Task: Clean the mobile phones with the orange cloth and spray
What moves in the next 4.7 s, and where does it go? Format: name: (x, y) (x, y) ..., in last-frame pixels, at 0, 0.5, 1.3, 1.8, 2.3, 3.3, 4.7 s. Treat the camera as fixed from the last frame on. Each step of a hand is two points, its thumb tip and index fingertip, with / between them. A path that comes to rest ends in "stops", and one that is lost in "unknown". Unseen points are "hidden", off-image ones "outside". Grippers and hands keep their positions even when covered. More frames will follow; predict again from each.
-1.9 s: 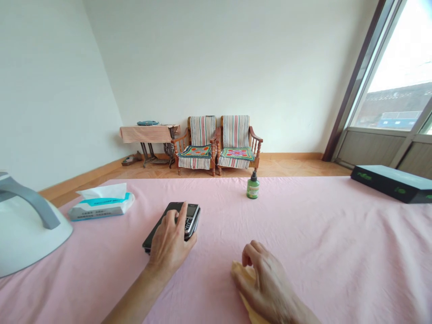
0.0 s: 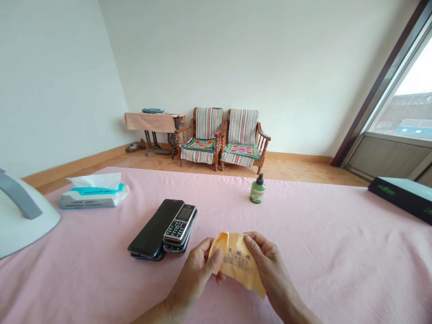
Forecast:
orange cleaning cloth: (238, 261) (237, 259) (234, 259) (237, 255) (226, 257) (231, 271) (224, 258)
green spray bottle: (257, 191) (257, 191) (257, 191) (257, 191) (257, 191) (257, 191) (258, 203)
left hand: (223, 249)/(225, 253) (221, 244)/(221, 252) (233, 258)/(224, 256) (224, 249)/(225, 246) (223, 246)/(231, 246) (232, 258)/(232, 252) (224, 255)/(224, 241)
right hand: (247, 237)/(243, 247) (246, 240)/(244, 247) (248, 242)/(250, 235) (253, 235)/(251, 238) (235, 270)/(221, 253) (236, 251)/(231, 255) (252, 194)/(268, 178)

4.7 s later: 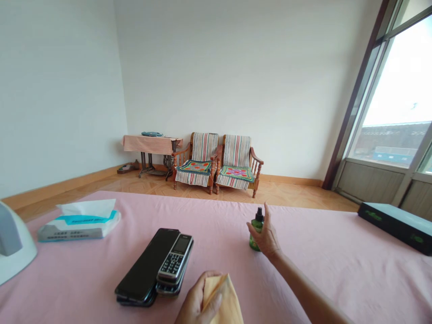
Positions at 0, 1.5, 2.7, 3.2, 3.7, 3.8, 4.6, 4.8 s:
orange cleaning cloth: (225, 299) (228, 274) (225, 269) (222, 263) (219, 262) (219, 262) (222, 265) (223, 266)
green spray bottle: (257, 232) (266, 290) (262, 289) (263, 289) (263, 290) (263, 290) (267, 299) (263, 298)
left hand: (225, 294)/(224, 278) (226, 262)/(223, 250) (222, 260)/(220, 244) (217, 258)/(213, 239) (215, 260)/(210, 240) stops
right hand: (251, 222)/(264, 205) (256, 277)/(261, 250) (252, 281)/(258, 253) (252, 280)/(259, 252) (252, 281)/(258, 253) (252, 281)/(257, 253) (257, 283)/(263, 246) (253, 286)/(259, 253)

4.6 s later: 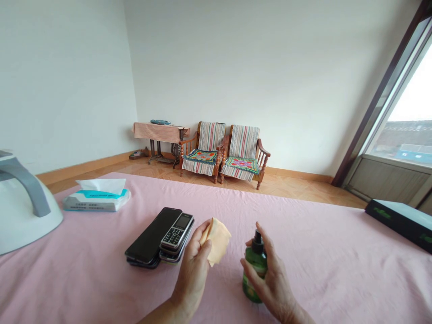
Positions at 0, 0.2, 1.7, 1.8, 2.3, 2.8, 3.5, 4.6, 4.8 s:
orange cleaning cloth: (217, 241) (218, 242) (214, 238) (215, 239) (224, 258) (226, 262) (225, 264) (235, 264) (237, 265)
green spray bottle: (254, 271) (252, 270) (248, 267) (248, 265) (247, 267) (261, 224) (257, 210) stops
left hand: (213, 238)/(210, 221) (212, 238)/(210, 222) (210, 235)/(209, 219) (211, 236)/(209, 220) (225, 250)/(223, 234) (223, 254)/(224, 240) (224, 256)/(226, 243) (229, 254)/(228, 248) (233, 257)/(232, 258)
right hand: (249, 259)/(257, 229) (245, 261)/(253, 234) (241, 265)/(246, 240) (242, 265)/(247, 239) (240, 266)/(244, 240) (255, 214)/(267, 200) (254, 206)/(265, 195) (247, 256)/(238, 260) (248, 255)/(239, 261)

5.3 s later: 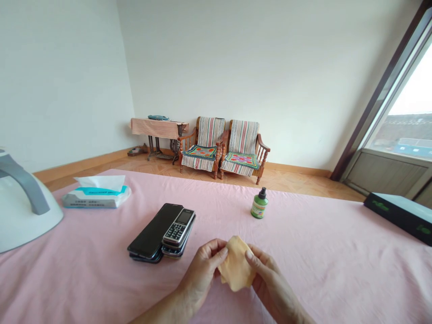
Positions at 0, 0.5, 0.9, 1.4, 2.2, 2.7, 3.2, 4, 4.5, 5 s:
orange cleaning cloth: (237, 264) (236, 265) (243, 266) (248, 265) (247, 267) (252, 257) (257, 253) (235, 249) (231, 257) (232, 255)
black and silver keypad phone: (179, 228) (179, 228) (179, 228) (180, 224) (178, 220) (214, 255) (226, 266) (222, 273) stops
right hand: (247, 250)/(235, 246) (245, 255)/(236, 259) (250, 251)/(242, 258) (253, 249)/(245, 253) (252, 250)/(249, 258) (259, 245)/(252, 245) (263, 243)/(258, 246) (237, 238)/(237, 246) (232, 247)/(228, 254) (232, 244)/(229, 249)

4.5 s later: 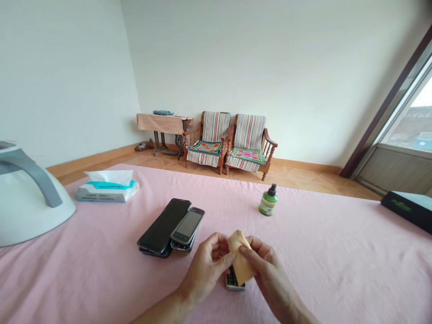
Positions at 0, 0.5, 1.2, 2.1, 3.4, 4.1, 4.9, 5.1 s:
orange cleaning cloth: (241, 256) (243, 254) (240, 256) (241, 250) (233, 253) (233, 253) (247, 248) (248, 248)
black and silver keypad phone: (233, 273) (233, 273) (233, 273) (233, 273) (232, 269) (231, 269) (234, 264) (233, 265)
left hand: (240, 253)/(235, 251) (238, 252)/(233, 248) (234, 245)/(234, 247) (230, 240)/(226, 248) (237, 298)/(230, 229) stops
right hand: (242, 246)/(238, 252) (242, 242)/(239, 247) (233, 252)/(232, 257) (239, 249)/(232, 252) (241, 258)/(229, 259) (240, 259)/(228, 256) (246, 250)/(237, 248) (248, 247)/(239, 243)

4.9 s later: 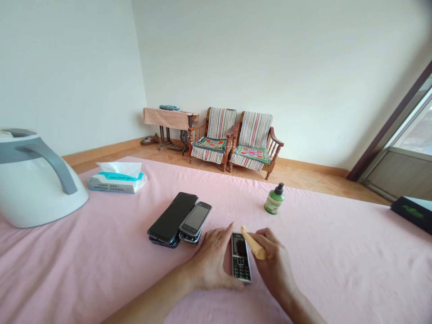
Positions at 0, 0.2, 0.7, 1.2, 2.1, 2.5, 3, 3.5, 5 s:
orange cleaning cloth: (254, 244) (254, 244) (244, 247) (238, 249) (240, 251) (241, 255) stops
black and silver keypad phone: (240, 257) (240, 258) (240, 261) (237, 264) stops
right hand: (252, 245)/(243, 243) (254, 243)/(245, 238) (250, 250)/(235, 242) (247, 247)/(233, 239) (246, 253)/(232, 248) (242, 254)/(230, 251) (243, 256)/(234, 257) (242, 252)/(233, 253) (248, 258)/(235, 257)

